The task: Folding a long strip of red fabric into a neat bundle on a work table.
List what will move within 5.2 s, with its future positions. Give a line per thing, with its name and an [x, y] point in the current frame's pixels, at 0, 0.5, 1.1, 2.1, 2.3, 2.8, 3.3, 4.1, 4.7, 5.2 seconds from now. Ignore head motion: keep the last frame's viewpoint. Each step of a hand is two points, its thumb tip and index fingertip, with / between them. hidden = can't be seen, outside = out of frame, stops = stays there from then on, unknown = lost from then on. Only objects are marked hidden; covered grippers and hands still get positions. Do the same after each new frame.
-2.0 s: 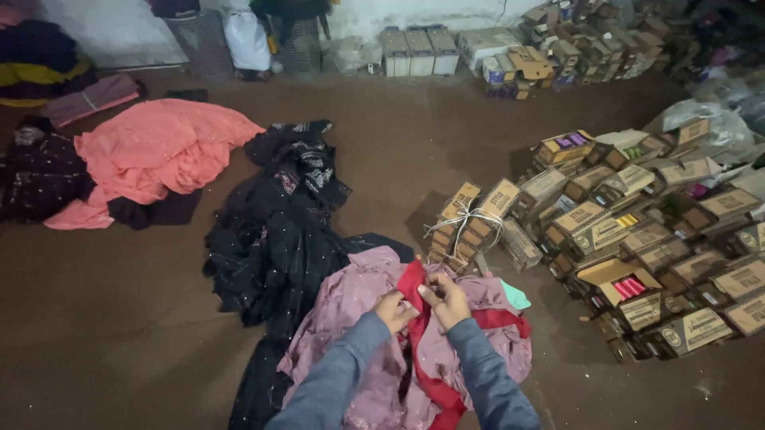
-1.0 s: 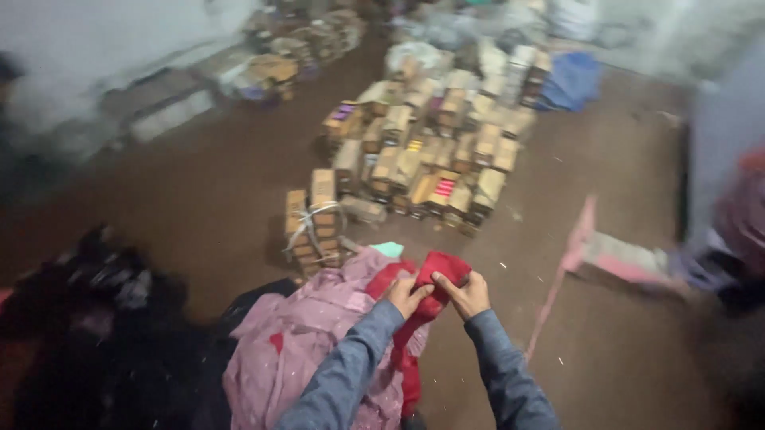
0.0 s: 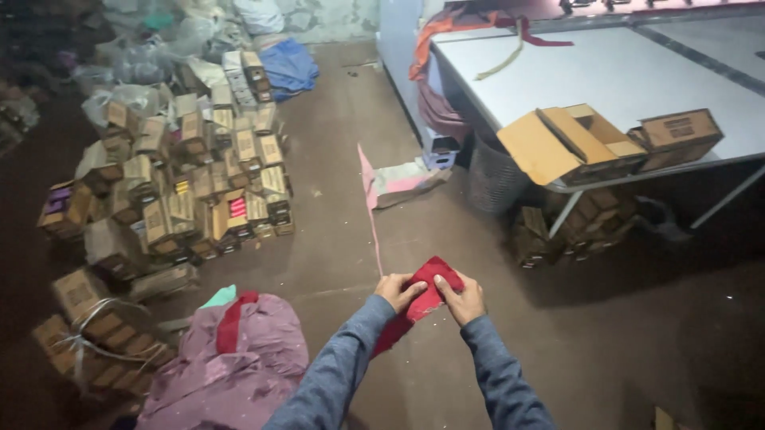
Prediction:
long red fabric strip: [418, 303] [477, 281] [554, 278] [703, 278] [713, 263] [743, 214] outside outside [744, 151] [727, 175]
left hand: [428, 284]/[422, 287] [490, 265]/[481, 270] [574, 266]/[567, 265] [728, 265]/[710, 266] [737, 252]/[721, 254] [763, 204]/[745, 208] outside outside [755, 104]/[739, 119] [706, 139]/[697, 151]
right hand: [434, 274]/[438, 273] [505, 256]/[503, 257] [591, 260]/[592, 266] [739, 263]/[732, 267] [745, 249]/[738, 256] outside outside outside [761, 94]/[751, 94] [698, 130]/[686, 129]

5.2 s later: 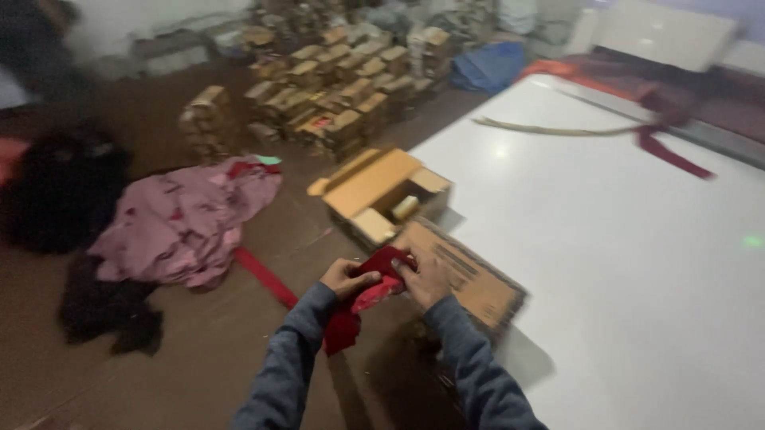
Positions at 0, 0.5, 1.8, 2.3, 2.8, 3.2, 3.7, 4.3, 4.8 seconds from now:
long red fabric strip: [342, 325] [260, 269] [354, 136] [423, 127] [477, 154] [494, 176] [522, 192] [537, 215] [572, 247]
left hand: [384, 278]/[376, 285] [288, 219]/[286, 225] [388, 125]/[381, 125] [441, 133]/[436, 137] [498, 150]/[493, 152] [507, 167]/[505, 171] [532, 181]/[530, 184] [587, 224]/[584, 226] [657, 273]/[649, 274]
right hand: [390, 262]/[394, 254] [304, 193]/[305, 190] [455, 136]/[460, 141] [507, 154]/[513, 159] [565, 200]/[570, 207] [584, 235]/[589, 243] [627, 257]/[627, 263] [719, 325]/[721, 332] outside

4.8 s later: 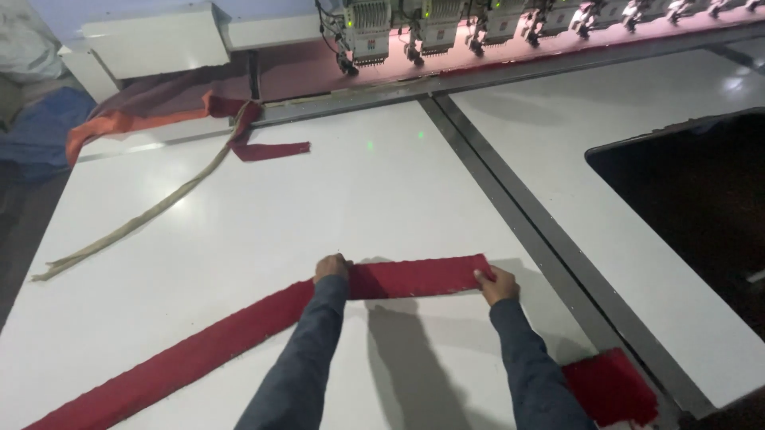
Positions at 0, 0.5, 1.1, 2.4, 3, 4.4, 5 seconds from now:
long red fabric strip: [277, 312] [308, 344] [312, 351] [276, 361] [284, 363] [279, 365] [272, 364]
left hand: [347, 261]/[345, 264] [418, 301]/[412, 292] [474, 328]/[467, 305] [435, 295]/[433, 291] [458, 291]/[455, 288] [422, 313]/[424, 294] [470, 326]/[448, 302]
right hand: [476, 270]/[480, 269] [509, 278]/[514, 275] [511, 282]/[509, 284] [457, 314]/[463, 286] [491, 304]/[485, 290] [480, 317]/[458, 304] [463, 303]/[471, 300]

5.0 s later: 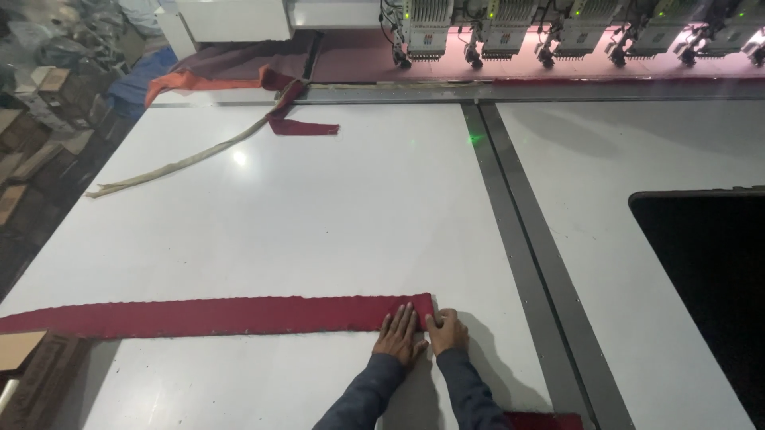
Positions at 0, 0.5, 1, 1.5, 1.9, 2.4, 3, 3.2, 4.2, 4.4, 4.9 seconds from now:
long red fabric strip: [227, 315] [236, 319] [256, 324] [265, 320] [287, 321] [276, 322] [262, 322] [258, 321] [239, 322] [235, 322] [228, 323]
left hand: [427, 341]/[415, 310] [426, 343]/[420, 306] [451, 327]/[446, 301] [392, 329]/[409, 302] [433, 337]/[448, 310] [443, 336]/[444, 310] [434, 325]/[441, 301] [443, 332]/[445, 311] [437, 335]/[442, 309] [448, 337]/[434, 302] [434, 313]/[427, 312]
right hand: [427, 316]/[439, 315] [444, 316]/[446, 316] [463, 310]/[467, 315] [489, 306]/[483, 304] [527, 304]/[527, 301] [496, 308]/[485, 318] [428, 339]/[448, 303] [457, 328]/[458, 300] [448, 307]/[454, 308] [443, 305]/[446, 303] [437, 312]/[428, 300]

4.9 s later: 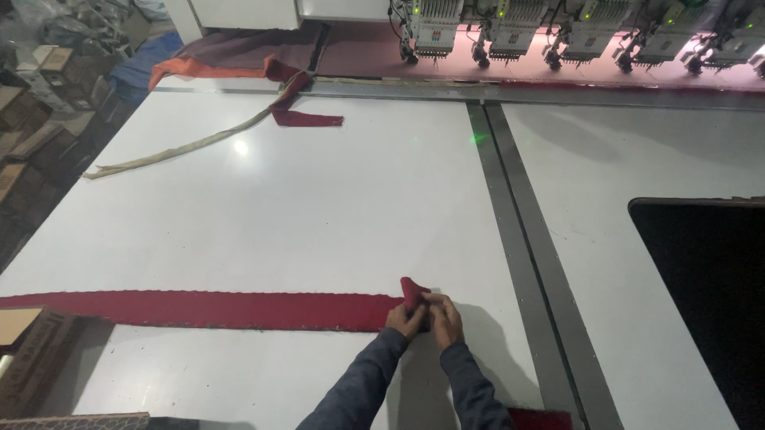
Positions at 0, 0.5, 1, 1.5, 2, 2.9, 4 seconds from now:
long red fabric strip: [221, 309] [216, 311] [213, 310] [212, 307] [215, 307] [280, 310] [281, 312]
left hand: [427, 308]/[420, 308] [415, 306]/[417, 321] [380, 311]/[377, 300] [401, 333]/[396, 305] [402, 332]/[398, 305] [471, 346]/[470, 307] [474, 337]/[475, 310]
right hand: [430, 307]/[421, 295] [422, 339]/[429, 294] [410, 330]/[401, 302] [409, 339]/[402, 302] [408, 312]/[417, 313] [513, 313]/[516, 317] [498, 315]/[507, 315]

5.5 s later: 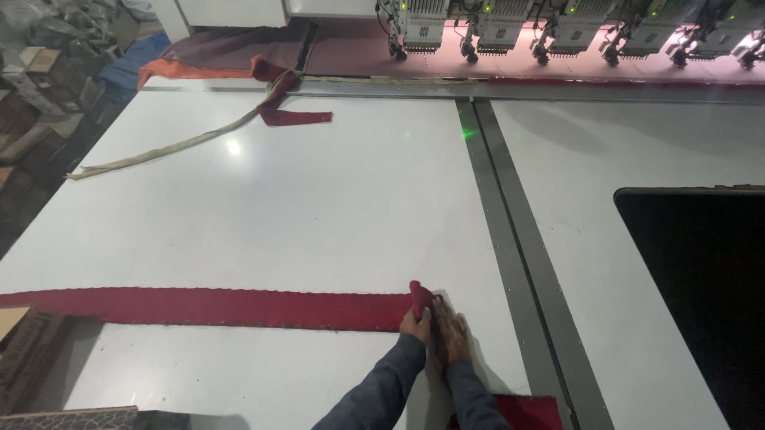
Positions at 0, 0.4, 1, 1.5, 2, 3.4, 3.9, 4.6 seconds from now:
left hand: [426, 309]/[426, 308] [410, 312]/[405, 295] [419, 324]/[431, 307] [430, 336]/[423, 310] [421, 308]/[403, 298] [440, 340]/[452, 326] [423, 331]/[427, 301] [410, 312]/[406, 305]
right hand: [427, 332]/[434, 301] [452, 332]/[443, 300] [459, 337]/[440, 297] [443, 337]/[439, 299] [435, 342]/[450, 298] [455, 312]/[448, 314] [441, 332]/[438, 296] [430, 334]/[415, 303]

